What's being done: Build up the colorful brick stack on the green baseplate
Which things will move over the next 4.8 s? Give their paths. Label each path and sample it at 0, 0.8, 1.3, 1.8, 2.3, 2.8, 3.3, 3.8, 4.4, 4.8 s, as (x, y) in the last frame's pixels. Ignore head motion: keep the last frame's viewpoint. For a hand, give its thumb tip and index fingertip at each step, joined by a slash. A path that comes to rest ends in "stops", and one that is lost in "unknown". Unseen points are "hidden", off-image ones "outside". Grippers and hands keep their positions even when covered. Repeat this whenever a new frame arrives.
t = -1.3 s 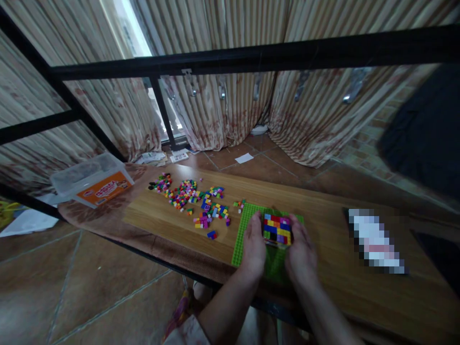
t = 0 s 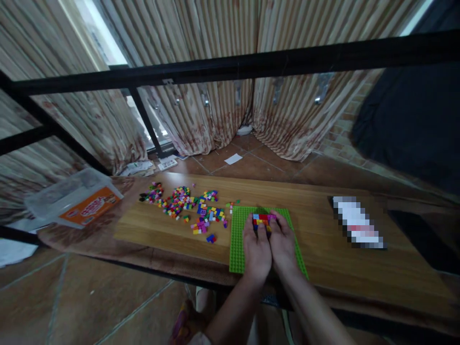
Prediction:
blue brick: (210, 239) (210, 239) (210, 239) (210, 239) (239, 224) (243, 226) (244, 228) (246, 227) (238, 222) (243, 223)
purple brick: (213, 240) (213, 240) (213, 240) (213, 240) (243, 224) hidden hidden hidden hidden (247, 224)
left hand: (260, 223)/(253, 214) (250, 223)/(254, 217) (205, 244)/(218, 237) (211, 237)/(216, 233) (243, 230)/(241, 222) (244, 231)/(248, 224) (247, 230)/(247, 225) (246, 230)/(246, 225) (237, 225)/(234, 217) (244, 228)/(240, 221)
right hand: (273, 218)/(270, 211) (272, 217)/(270, 212) (289, 215)/(289, 208) (290, 215)/(289, 206) (246, 232)/(244, 221) (247, 229)/(244, 228) (248, 230)/(245, 231) (248, 230)/(246, 231) (259, 224)/(257, 223) (249, 225)/(247, 224)

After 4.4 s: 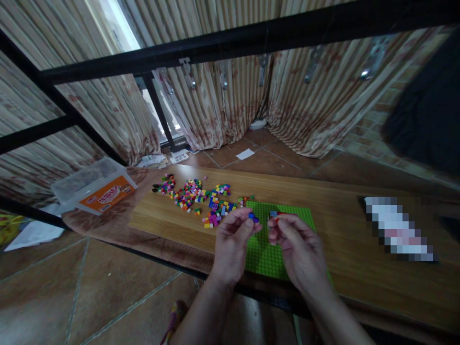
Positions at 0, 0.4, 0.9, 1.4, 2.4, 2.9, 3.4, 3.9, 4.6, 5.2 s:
blue brick: (254, 218) (259, 220) (258, 221) (259, 221) (278, 212) (280, 212) (280, 212) (280, 213) hidden hidden
purple brick: hidden (264, 222) (283, 220) (301, 218) (318, 215) (320, 213) (319, 213) (315, 215) (302, 219) (288, 220)
left hand: (255, 221)/(251, 213) (263, 226)/(258, 217) (264, 226)/(258, 218) (263, 222)/(259, 218) (275, 212)/(280, 211) (279, 210)/(280, 213) (280, 211)/(280, 211) (280, 210)/(279, 210) (285, 223)/(283, 213) (284, 224)/(286, 218)
right hand: (280, 222)/(277, 221) (268, 222)/(265, 221) (278, 221)/(276, 223) (307, 215)/(305, 212) (316, 214)/(314, 211) (315, 213)/(313, 208) (314, 211)/(315, 209) (312, 211)/(311, 212) (303, 216)/(299, 218) (305, 213)/(292, 214)

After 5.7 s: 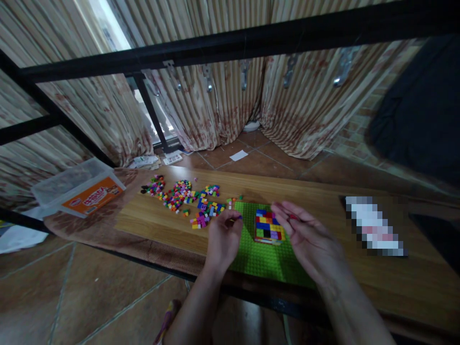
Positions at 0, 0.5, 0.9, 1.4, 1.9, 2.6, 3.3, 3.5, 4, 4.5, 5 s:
left hand: (243, 220)/(245, 219) (237, 227)/(242, 227) (224, 227)/(232, 228) (217, 224)/(221, 226) (218, 222)/(221, 226) (220, 222)/(223, 226) (220, 222)/(224, 226) (221, 222)/(224, 227) stops
right hand: (289, 217)/(285, 206) (285, 213)/(286, 207) (288, 211)/(285, 204) (276, 213)/(275, 210) (275, 213)/(272, 211) (271, 212)/(265, 210) (270, 212)/(265, 211) (269, 213)/(264, 211) (268, 213)/(265, 209) (278, 210)/(275, 206) (281, 209)/(278, 206)

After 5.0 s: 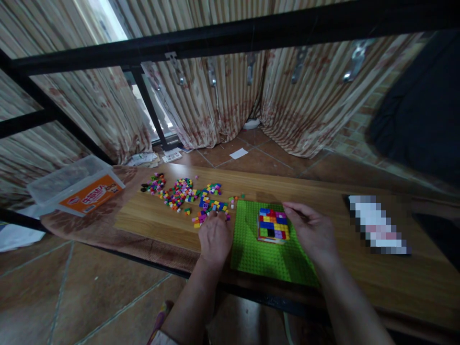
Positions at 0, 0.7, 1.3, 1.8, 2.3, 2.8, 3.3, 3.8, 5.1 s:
yellow brick: (197, 225) (197, 225) (197, 225) hidden hidden hidden (246, 221) (262, 226) (299, 210)
left hand: (226, 219)/(226, 223) (225, 219)/(225, 222) (185, 212)/(188, 210) (195, 220)/(196, 214) (201, 226)/(199, 218) (199, 218)/(199, 211) (254, 225)/(249, 221) (261, 223)/(261, 218) (251, 221)/(249, 217)
right hand: (285, 208)/(282, 205) (288, 210)/(282, 206) (290, 212)/(288, 210) (290, 213)/(287, 211) (288, 213)/(286, 212) (288, 213)/(286, 211) (264, 236)/(261, 221) (265, 232)/(261, 226) (298, 212)/(294, 202)

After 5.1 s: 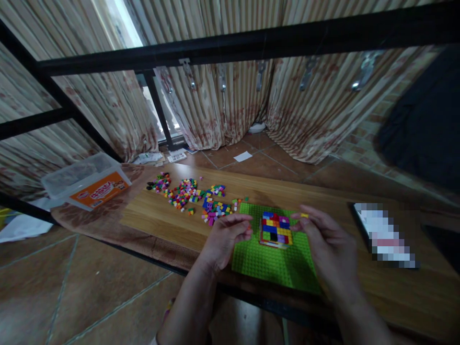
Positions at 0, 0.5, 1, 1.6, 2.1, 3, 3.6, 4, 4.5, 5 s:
yellow brick: (304, 216) (303, 219) (282, 220) (265, 217) stops
left hand: (255, 224)/(253, 220) (254, 224)/(251, 220) (257, 227)/(257, 223) (264, 236)/(267, 218) (263, 237)/(268, 219) (259, 226)/(259, 217) (231, 225)/(237, 226) (219, 225)/(221, 224) (218, 215)/(227, 205) (223, 211)/(227, 207)
right hand: (302, 217)/(299, 207) (293, 218)/(295, 216) (285, 221)/(281, 218) (269, 217)/(268, 215) (268, 217)/(270, 212) (284, 214)/(287, 206) (278, 225)/(275, 220) (278, 225)/(274, 221) (282, 224)/(278, 220) (286, 224)/(281, 219)

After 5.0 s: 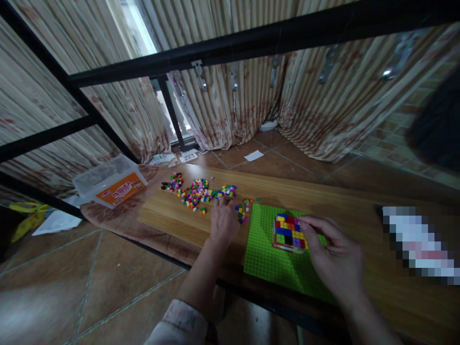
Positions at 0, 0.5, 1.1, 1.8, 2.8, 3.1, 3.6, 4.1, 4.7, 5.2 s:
blue brick: hidden hidden (278, 231) (299, 223) (287, 221) (287, 220) hidden hidden (286, 221) (286, 221)
left hand: (234, 211)/(238, 207) (233, 209)/(237, 209) (282, 229)/(280, 218) (276, 223)/(276, 218) (273, 230)/(281, 220) (272, 239)/(292, 222) (270, 243)/(290, 222) (274, 241)/(289, 221) (255, 227)/(264, 209) (227, 218)/(232, 217)
right hand: (302, 226)/(298, 222) (306, 225)/(301, 220) (284, 242)/(281, 224) (299, 229)/(297, 220) (290, 227)/(287, 217) (289, 226)/(289, 213) (287, 226)/(289, 212) (288, 225)/(288, 212) (304, 217)/(302, 209) (311, 216)/(306, 212)

